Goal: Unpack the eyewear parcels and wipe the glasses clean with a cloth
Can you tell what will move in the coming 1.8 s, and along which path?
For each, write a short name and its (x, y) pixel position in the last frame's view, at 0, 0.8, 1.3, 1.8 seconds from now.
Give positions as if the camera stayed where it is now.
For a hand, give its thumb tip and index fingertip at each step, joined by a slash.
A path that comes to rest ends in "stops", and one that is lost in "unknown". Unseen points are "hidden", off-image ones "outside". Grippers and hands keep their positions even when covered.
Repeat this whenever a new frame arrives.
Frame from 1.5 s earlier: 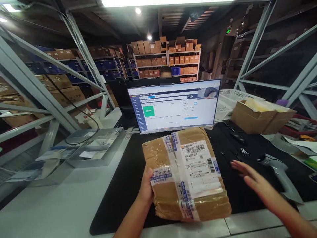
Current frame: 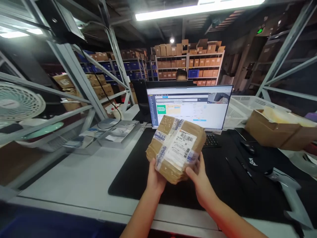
taped cardboard parcel: (176, 147) (148, 139) (131, 134) (146, 146)

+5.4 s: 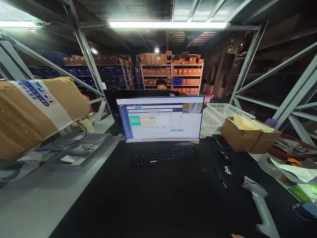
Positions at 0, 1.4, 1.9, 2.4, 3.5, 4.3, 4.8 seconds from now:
taped cardboard parcel: hidden hidden hidden (126, 223) (135, 214) (142, 216) (138, 208)
black utility knife: (209, 180) (209, 180) (209, 180) (209, 180) (219, 193) (185, 171) (187, 230)

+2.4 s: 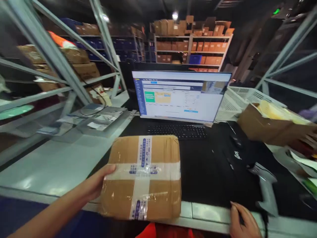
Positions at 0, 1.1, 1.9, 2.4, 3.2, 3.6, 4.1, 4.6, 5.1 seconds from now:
taped cardboard parcel: (143, 177) (146, 169) (155, 173) (154, 164) (154, 164) (155, 167) (155, 165) stops
black utility knife: (217, 163) (225, 172) (195, 149) (191, 192) (188, 185) (188, 203) (180, 200) (181, 197) (183, 194)
left hand: (116, 163)/(126, 170) (160, 208)/(172, 185) (124, 186)/(114, 170) (163, 201)/(166, 185) (164, 198)/(169, 181) (161, 208)/(166, 188) (163, 205)/(165, 190) stops

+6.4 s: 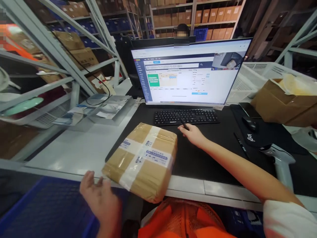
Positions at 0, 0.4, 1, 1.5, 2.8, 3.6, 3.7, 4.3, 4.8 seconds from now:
taped cardboard parcel: (142, 161) (153, 153) (167, 144) (162, 141) (165, 147) (174, 145) (174, 145) (174, 145) (178, 145)
black utility knife: (185, 126) (185, 132) (198, 161) (197, 157) (195, 143) (174, 145) (174, 146) (187, 143) (244, 134)
left hand: (111, 176)/(93, 171) (129, 164)/(117, 148) (159, 156)/(159, 138) (177, 165)/(181, 165) (136, 145)/(135, 133) (171, 171)/(169, 161) (170, 172)/(169, 162) (169, 171)/(168, 162) (168, 170)/(167, 159)
right hand: (180, 129)/(179, 131) (178, 138)/(178, 141) (205, 165)/(203, 160) (204, 160)/(203, 155) (201, 147)/(194, 140) (184, 161)/(177, 144) (183, 162)/(177, 145) (200, 150)/(193, 142) (245, 138)/(245, 137)

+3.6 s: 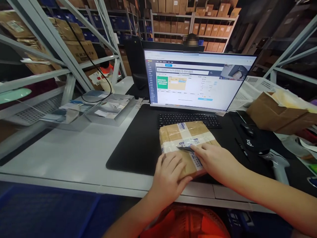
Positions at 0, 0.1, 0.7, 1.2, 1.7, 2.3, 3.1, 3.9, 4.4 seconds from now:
black utility knife: (187, 149) (187, 149) (200, 147) (250, 139) (219, 142) (225, 135) (200, 148) (172, 143) (174, 146)
left hand: (189, 176)/(186, 165) (188, 176)/(186, 166) (188, 176)/(185, 166) (186, 174)/(185, 163) (197, 141)/(198, 124) (196, 140)/(195, 127) (174, 134)/(179, 124) stops
right hand: (198, 165)/(191, 148) (197, 166)/(191, 148) (214, 154)/(206, 145) (253, 143)/(250, 142) (228, 146)/(219, 142) (226, 138)/(226, 143) (219, 153)/(204, 143) (188, 150)/(182, 146) (192, 151)/(184, 149)

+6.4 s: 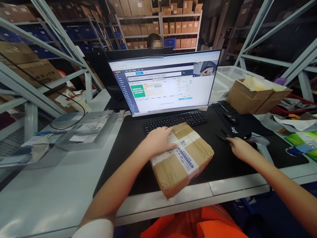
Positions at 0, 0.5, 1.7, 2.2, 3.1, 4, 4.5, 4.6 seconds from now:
taped cardboard parcel: (181, 157) (181, 158) (180, 159) (182, 162) stops
black glasses in clear plastic bag: hidden hidden hidden hidden (176, 155) (177, 157) (179, 148) (180, 148)
left hand: (179, 147)/(175, 130) (180, 147)/(180, 131) (159, 113)/(159, 112) (171, 130)/(171, 131) (120, 199)/(129, 186) (163, 167)/(171, 158) (166, 165)/(171, 147) (168, 164)/(175, 146)
right hand: (231, 141)/(226, 138) (199, 146)/(193, 133) (228, 176)/(222, 175) (224, 158)/(214, 162) (224, 138)/(216, 137) (205, 169)/(201, 181) (195, 173)/(195, 168) (195, 172)/(192, 163)

